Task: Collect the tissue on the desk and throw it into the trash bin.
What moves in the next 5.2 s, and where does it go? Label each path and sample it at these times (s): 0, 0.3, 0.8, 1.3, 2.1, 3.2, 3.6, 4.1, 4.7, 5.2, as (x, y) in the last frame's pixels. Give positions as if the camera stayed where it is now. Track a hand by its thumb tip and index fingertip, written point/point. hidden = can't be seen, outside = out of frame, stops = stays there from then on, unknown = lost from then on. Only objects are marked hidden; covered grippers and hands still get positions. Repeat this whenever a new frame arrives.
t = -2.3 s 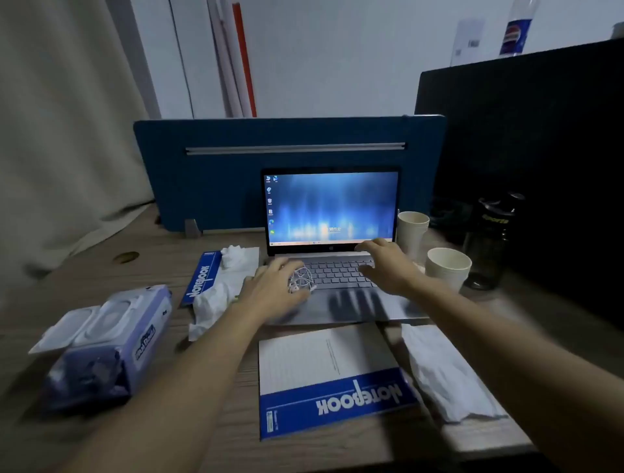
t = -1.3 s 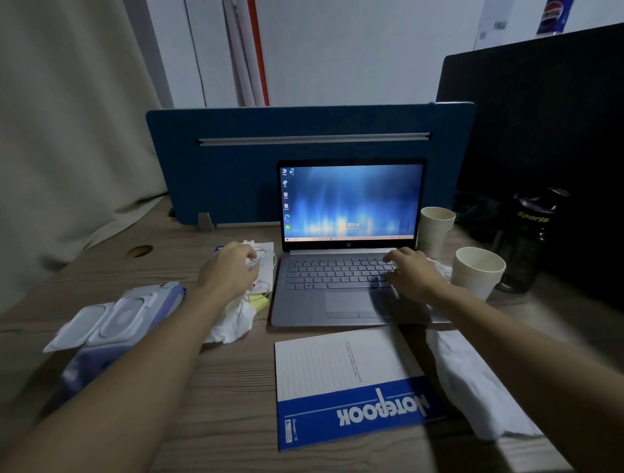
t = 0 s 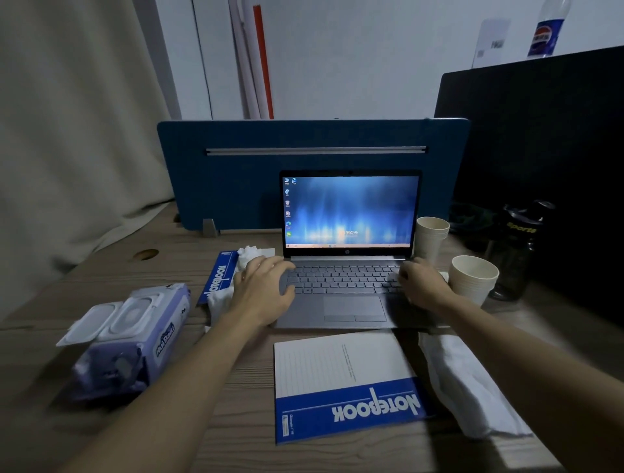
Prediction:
white tissue: (441, 278) (377, 270) (363, 281) (335, 305) (313, 320) (257, 317) (205, 279) (164, 287) (207, 285) (239, 289)
large white tissue: (468, 386) (468, 386) (468, 386) (468, 386) (359, 334) (266, 326) (213, 290) (173, 295) hidden hidden
crumpled white tissue: (219, 303) (219, 303) (219, 303) (219, 303) (219, 303) (219, 303) (219, 303) (218, 322) (240, 293) hidden
left hand: (291, 283)/(292, 264) (315, 301)/(312, 268) (350, 291)/(347, 281) (323, 292)/(336, 277) (308, 281)/(318, 302) (256, 299)/(252, 285) (198, 261)/(193, 256) (160, 261)/(166, 270) (194, 251)/(205, 270) (246, 297)/(240, 271)
right hand: (402, 274)/(404, 280) (386, 255)/(388, 261) (374, 258)/(369, 262) (399, 319)/(391, 320) (354, 286)/(366, 288) (290, 313)/(263, 316) (270, 307)/(257, 307) (243, 322)/(241, 313) (269, 276)/(263, 275) (270, 279)/(253, 279)

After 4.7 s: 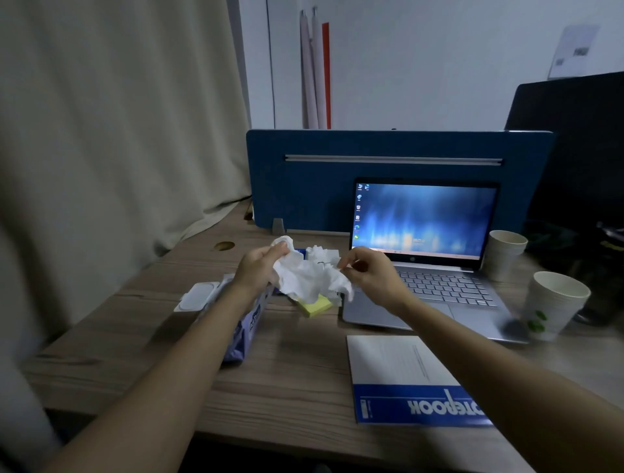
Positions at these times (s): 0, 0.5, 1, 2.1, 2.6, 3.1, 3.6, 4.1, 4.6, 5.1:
white tissue: (297, 273) (322, 280) (290, 253) (272, 241) (316, 249) (450, 321) outside outside outside outside
left hand: (285, 243)/(290, 261) (323, 288)/(317, 265) (280, 261)/(281, 246) (265, 248)/(266, 238) (305, 247)/(297, 229) (428, 297)/(405, 273) outside/(600, 405) outside outside outside
right hand: (345, 272)/(341, 270) (346, 274)/(331, 273) (349, 267)/(339, 266) (321, 251)/(319, 247) (333, 260)/(335, 250) (437, 306)/(445, 303) outside outside outside outside

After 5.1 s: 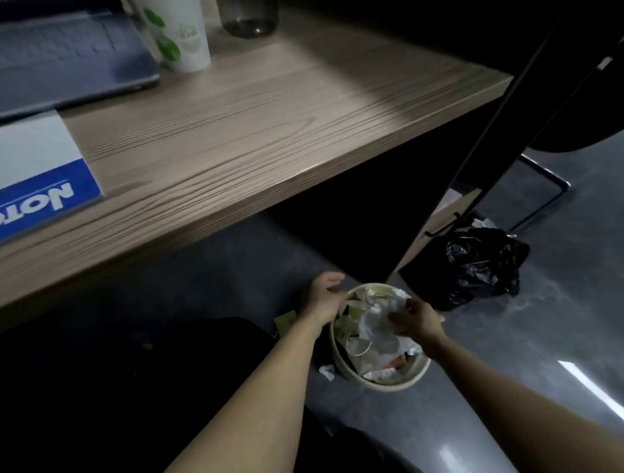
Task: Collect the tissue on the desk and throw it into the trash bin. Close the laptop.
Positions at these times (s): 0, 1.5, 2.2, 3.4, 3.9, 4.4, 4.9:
white tissue: (385, 318) (401, 360) hidden hidden hidden hidden hidden
silver HP laptop: (63, 54) (63, 54) (63, 54) (59, 66) (21, 54) (19, 85) (5, 70)
left hand: (345, 292)/(343, 277) (308, 271)/(310, 263) outside outside outside outside outside
right hand: (392, 315)/(396, 314) (336, 259)/(344, 262) outside outside outside outside (0, 33)/(2, 19)

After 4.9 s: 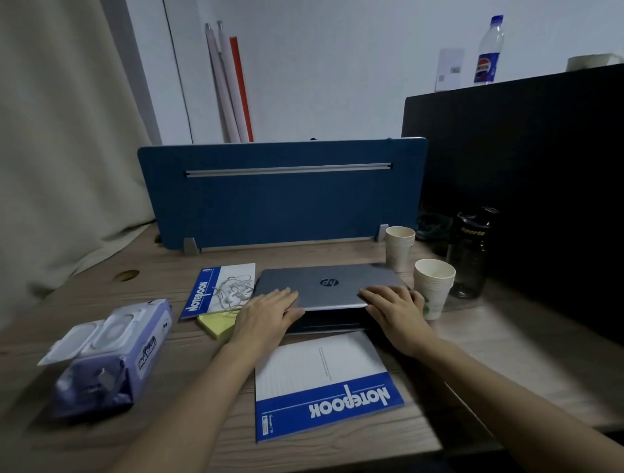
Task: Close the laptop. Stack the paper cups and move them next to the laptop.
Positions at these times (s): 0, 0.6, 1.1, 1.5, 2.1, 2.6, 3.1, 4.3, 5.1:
silver HP laptop: (330, 291) (329, 294) (323, 277) (318, 263) stops
paper cup stack with green leaf print: (433, 288) (433, 288) (433, 288) (433, 288) (433, 288) (433, 288) (433, 288) (405, 229) (400, 227)
left hand: (301, 306)/(295, 286) (304, 323)/(296, 299) (299, 301)/(294, 286) (294, 284)/(291, 273) (290, 277)/(291, 266) (299, 300)/(299, 284) (341, 321)/(342, 323) (387, 250)/(390, 234) (387, 240)/(393, 225)
right hand: (368, 303)/(360, 289) (369, 323)/(359, 305) (363, 303)/(357, 299) (351, 286)/(350, 285) (346, 280)/(347, 276) (364, 296)/(362, 285) (424, 323)/(416, 324) (412, 248)/(410, 237) (405, 235)/(409, 227)

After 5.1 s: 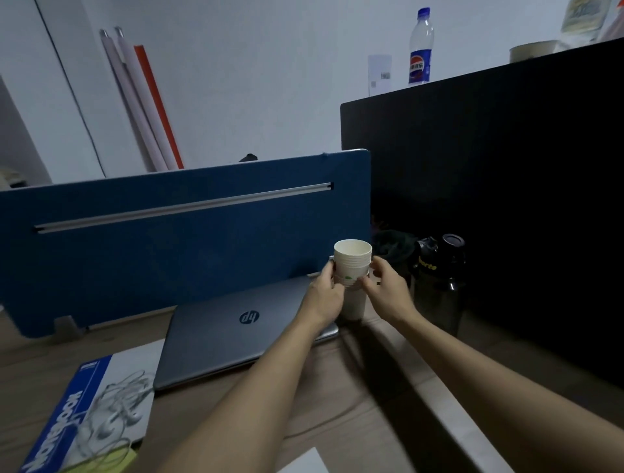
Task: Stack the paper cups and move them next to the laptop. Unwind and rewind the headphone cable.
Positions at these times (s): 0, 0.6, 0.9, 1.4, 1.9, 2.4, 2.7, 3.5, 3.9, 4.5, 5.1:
white wired earphones: (113, 413) (113, 413) (113, 413) (116, 408) (119, 417) (174, 429) (186, 423) (193, 449) (201, 440) (195, 424) (195, 431)
left hand: (338, 285)/(344, 263) (188, 356)/(202, 327) (102, 401)/(115, 373) (110, 411)/(111, 400) (110, 413)/(109, 410) (127, 411)/(132, 410) (131, 423)/(133, 416) (163, 432)/(168, 410) (196, 422)/(195, 423) (174, 408)/(175, 413) (173, 415)/(174, 420)
right hand: (360, 277)/(363, 264) (308, 317)/(319, 282) (238, 364)/(244, 335) (185, 387)/(183, 373) (161, 395)/(160, 395) (234, 393)/(237, 400) (264, 362)/(262, 371) (227, 418)/(240, 416) (221, 444)/(228, 437) (251, 387)/(246, 381) (232, 407)/(227, 412)

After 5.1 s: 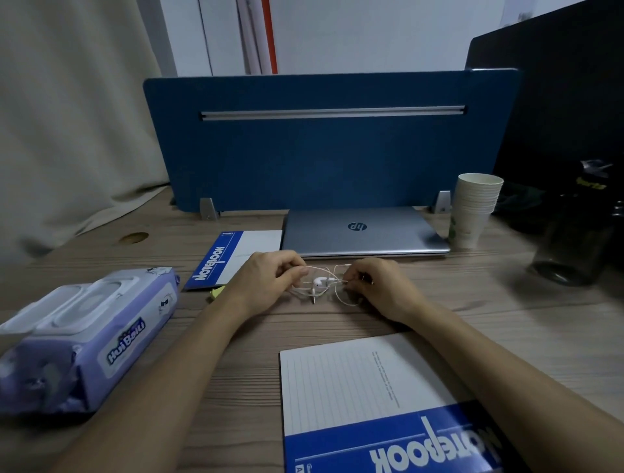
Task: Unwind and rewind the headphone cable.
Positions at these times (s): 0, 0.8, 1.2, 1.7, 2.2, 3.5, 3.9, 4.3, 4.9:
white wired earphones: (324, 285) (332, 287) (332, 290) (333, 275) (328, 281) (338, 279) (331, 265) (335, 267) (337, 268)
left hand: (306, 269)/(306, 274) (320, 279)/(322, 259) (323, 286)/(324, 281) (294, 262)/(295, 266) (254, 245)/(256, 251) (343, 276)/(341, 276) (318, 269)/(331, 278) (296, 267)/(312, 281) (285, 253)/(303, 257)
right hand: (348, 282)/(345, 284) (354, 273)/(353, 278) (354, 276)/(347, 277) (386, 253)/(382, 259) (427, 259)/(420, 243) (349, 265)/(345, 267) (370, 250)/(365, 249) (418, 235)/(414, 223) (430, 234)/(414, 234)

